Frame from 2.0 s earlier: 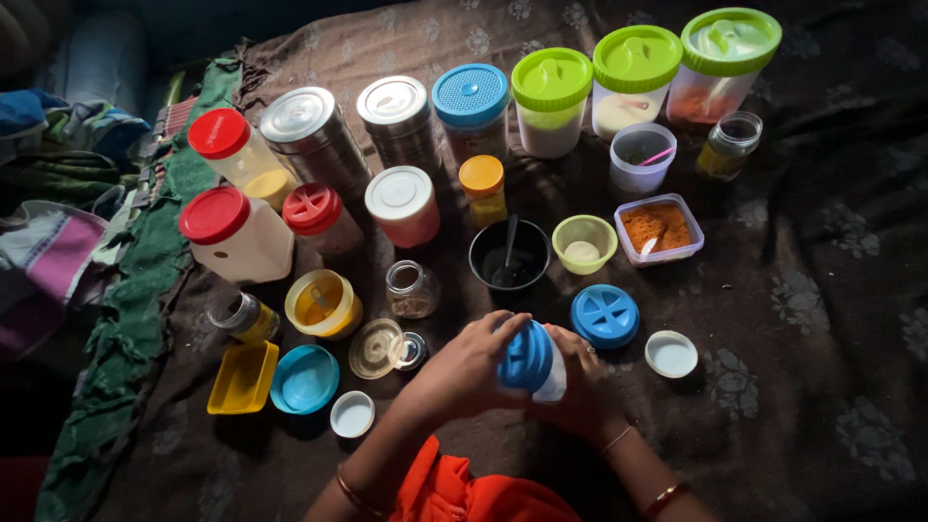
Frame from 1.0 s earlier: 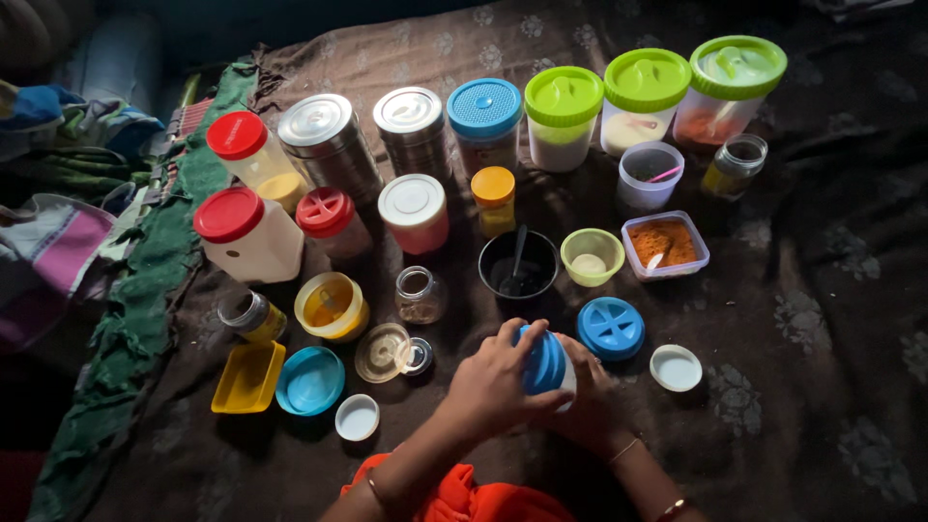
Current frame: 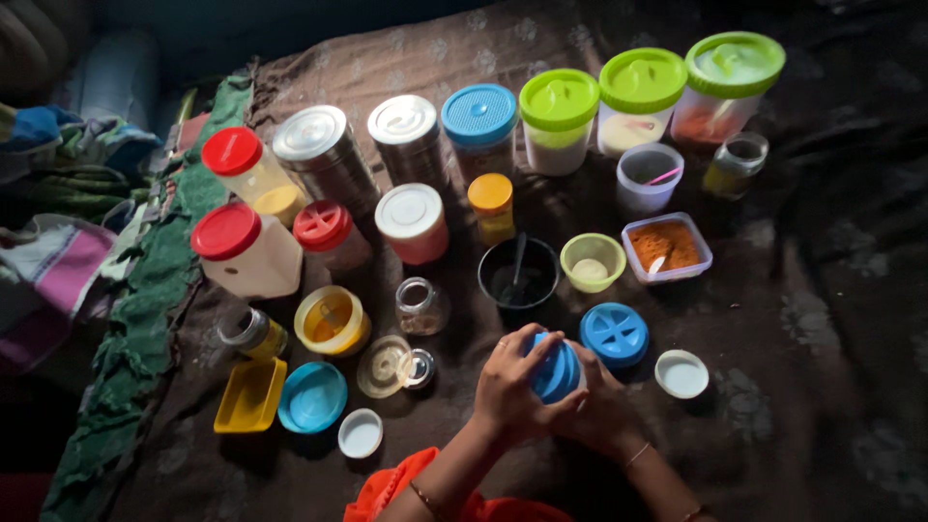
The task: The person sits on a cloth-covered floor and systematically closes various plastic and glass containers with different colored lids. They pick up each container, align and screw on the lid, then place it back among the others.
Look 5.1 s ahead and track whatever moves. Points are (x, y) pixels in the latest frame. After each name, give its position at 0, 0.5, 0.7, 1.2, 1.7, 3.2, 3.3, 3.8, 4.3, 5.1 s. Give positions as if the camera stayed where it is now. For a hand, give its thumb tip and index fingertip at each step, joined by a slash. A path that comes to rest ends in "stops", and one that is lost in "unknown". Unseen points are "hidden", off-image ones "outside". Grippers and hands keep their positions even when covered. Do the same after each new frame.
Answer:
blue-lidded plastic jar of white powder: (554, 370) (593, 358) (601, 270) (578, 188) (565, 195) stops
translucent plastic jar with pink spoon: (648, 178) (648, 178) (648, 178) (648, 178) (656, 166) (536, 369) (535, 368) (527, 383) (523, 388) (525, 392)
blue screw lid with cross handle: (613, 334) (613, 334) (613, 334) (613, 334) (617, 324) (610, 351) (588, 356) (529, 361) (529, 359) (527, 368)
left hand: (583, 393)/(559, 332) (597, 401)/(613, 314) (598, 314)/(605, 243) (583, 211)/(585, 148) (637, 188)/(643, 173) (538, 406)/(487, 352) (550, 411)/(486, 344) (547, 415)/(484, 343) (553, 411)/(493, 336) (560, 409)/(509, 346)
right hand: (538, 411)/(570, 344) (575, 376)/(625, 328) (605, 359)/(668, 323) (589, 346)/(652, 306) (589, 343)/(650, 302) (608, 372)/(629, 318) (573, 381)/(601, 327) (524, 400)/(529, 337) (519, 390)/(527, 333) (522, 407)/(514, 326)

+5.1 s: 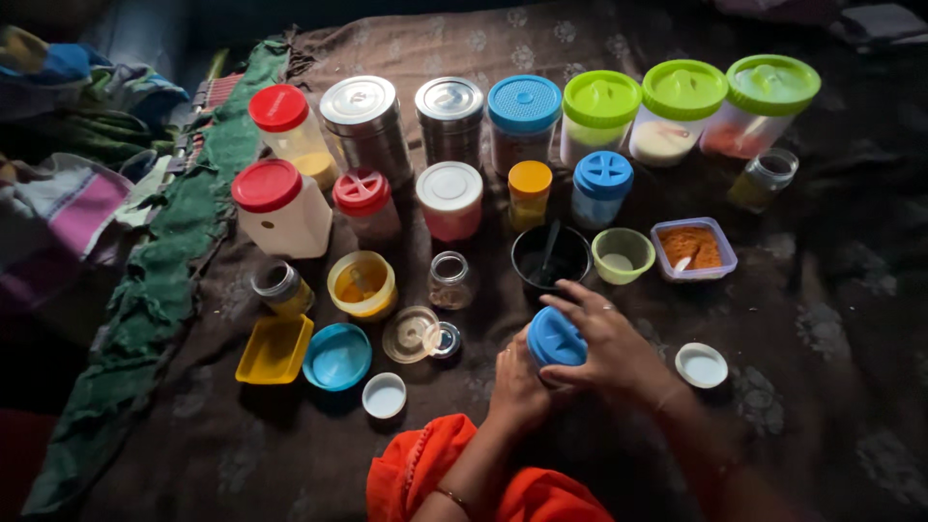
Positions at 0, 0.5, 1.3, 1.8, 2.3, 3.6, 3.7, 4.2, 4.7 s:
translucent plastic jar with pink spoon: (551, 362) (557, 366) (575, 371) (582, 368) (581, 370) (585, 371) (583, 369) (577, 365) (568, 352)
blue screw lid with cross handle: (558, 338) (563, 342) (597, 352) (606, 348) (597, 345) (587, 323) (582, 321) (567, 321) (547, 315)
left hand: (577, 385)/(536, 320) (569, 383)/(539, 321) (591, 405)/(551, 336) (602, 411)/(562, 334) (603, 403)/(554, 338) (582, 348)/(562, 314) (578, 346)/(554, 313) (565, 342)/(538, 313) (537, 331)/(518, 304)
right hand: (548, 374)/(548, 298) (559, 382)/(541, 312) (575, 381)/(586, 314) (595, 387)/(589, 316) (575, 369)/(587, 312) (579, 376)/(594, 343) (577, 375)/(593, 337) (569, 372)/(590, 328) (552, 394)/(587, 328)

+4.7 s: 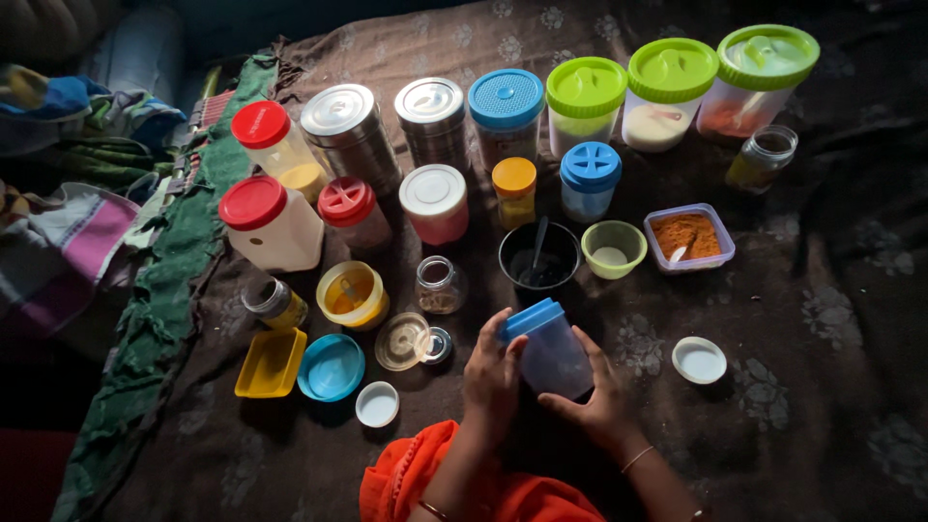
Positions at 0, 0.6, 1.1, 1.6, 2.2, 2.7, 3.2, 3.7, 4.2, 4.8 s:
translucent plastic jar with pink spoon: (554, 357) (558, 356) (574, 357) (611, 369) (613, 372) (613, 369) (609, 365) (615, 371) (618, 375) (645, 367)
blue screw lid with cross handle: (532, 319) (541, 314) (532, 330) (576, 371) (569, 351) (569, 359) (558, 364) (565, 368) (569, 377) (607, 364)
left hand: (522, 336)/(503, 309) (526, 327)/(516, 306) (537, 340)/(518, 325) (601, 393)/(584, 320) (586, 347)/(561, 317) (593, 369)/(563, 324) (577, 393)/(545, 323) (591, 409)/(555, 323) (589, 422)/(564, 330) (619, 419)/(586, 315)
right hand: (542, 399)/(577, 329) (541, 401)/(581, 327) (583, 366)/(609, 327) (639, 345)/(596, 326) (644, 363)/(627, 340) (645, 353)/(620, 332) (644, 351)/(617, 328) (647, 352)/(619, 329) (650, 354)/(617, 333) (673, 345)/(627, 324)

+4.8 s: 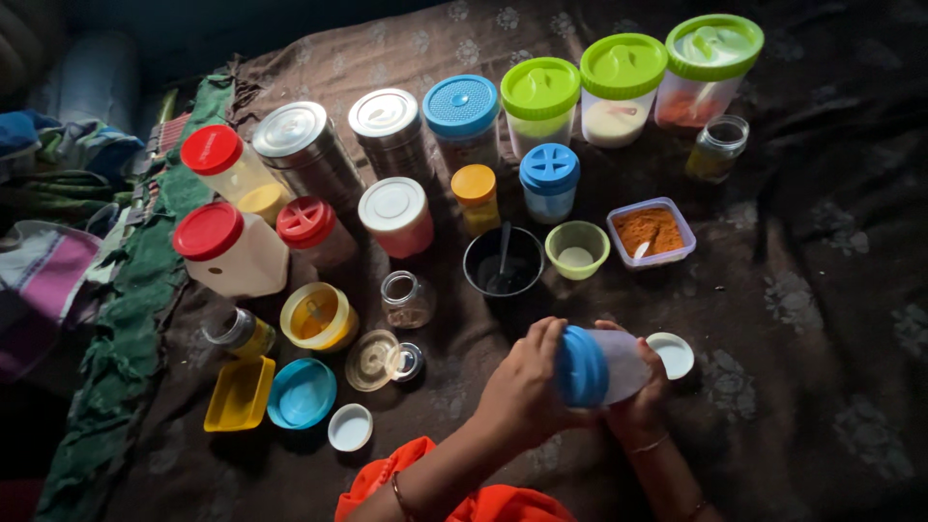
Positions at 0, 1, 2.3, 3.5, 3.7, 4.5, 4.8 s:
translucent plastic jar with pink spoon: (619, 365) (660, 214) (625, 177) stops
blue screw lid with cross handle: (579, 367) (649, 207) (627, 151) stops
small glass jar with yellow label: (716, 149) (716, 149) (726, 154) (745, 324) (768, 339) (681, 324) (624, 324)
white screw cap: (671, 354) (671, 354) (671, 354) (683, 361) (685, 362) (583, 383) (547, 337)
left hand: (593, 421)/(556, 318) (650, 255)/(662, 156) (712, 177)/(717, 167) (698, 349)/(733, 328) (689, 345)/(708, 309) (611, 384)/(609, 348) (559, 322)/(541, 307)
right hand: (646, 341)/(602, 322) (661, 329)/(605, 313) (650, 318)/(604, 309) (699, 324)/(779, 321) (718, 324)/(814, 330) (642, 338)/(701, 303) (594, 345)/(636, 305)

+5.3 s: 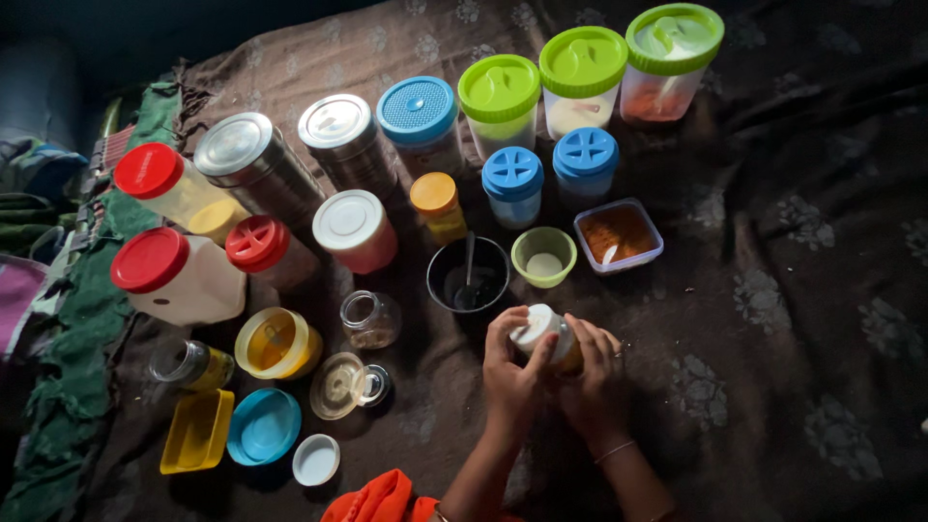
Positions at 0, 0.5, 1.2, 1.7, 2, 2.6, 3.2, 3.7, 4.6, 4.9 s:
small glass jar with yellow label: (555, 345) (555, 340) (552, 344) (548, 349) (541, 354) (538, 364) (532, 361) (534, 384) (667, 153) (686, 146)
white screw cap: (535, 328) (536, 326) (532, 329) (527, 329) (518, 341) (509, 354) (509, 350) (504, 367) (696, 131) (692, 125)
left hand: (552, 336)/(530, 320) (549, 363)/(528, 317) (549, 360)/(523, 324) (505, 353)/(514, 337) (520, 336)/(511, 316) (513, 361)/(503, 333) (516, 341)/(507, 318) (518, 353)/(494, 368) (602, 344)/(569, 288) (595, 339)/(561, 286)
right hand: (539, 363)/(575, 316) (540, 364)/(570, 313) (541, 373)/(560, 318) (544, 378)/(559, 316) (544, 387)/(547, 322) (548, 389)/(530, 334) (519, 391)/(535, 330) (520, 417)/(524, 356) (648, 179)/(681, 145) (662, 166)/(694, 137)

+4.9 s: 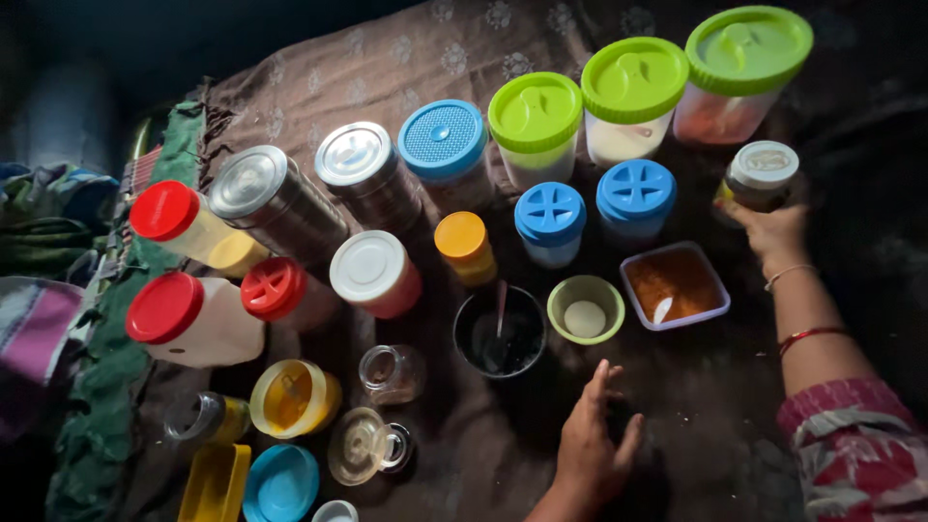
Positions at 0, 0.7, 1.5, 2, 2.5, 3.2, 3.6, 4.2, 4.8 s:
small glass jar with yellow label: (206, 418) (206, 418) (206, 418) (193, 430) (182, 398) (500, 513) (527, 476) stops
white screw cap: (335, 513) (335, 513) (335, 513) (335, 513) (335, 513) (335, 513) outside outside (504, 488)
clear round plastic lid: (357, 445) (357, 445) (357, 445) (357, 445) (357, 445) (357, 445) (357, 445) (342, 484) outside
left hand: (639, 421)/(599, 359) (620, 420)/(614, 383) (552, 508)/(551, 490) (243, 419)/(241, 404) (199, 422)/(198, 408) outside outside/(337, 517) outside/(404, 490) (528, 513)/(482, 491)
right hand: (721, 203)/(762, 170) (734, 218)/(794, 184) (710, 452)/(660, 405) (515, 494)/(521, 449) (531, 487)/(532, 450) (519, 519)/(539, 443) (520, 510)/(547, 442) (517, 508)/(544, 440) (523, 495)/(545, 432)

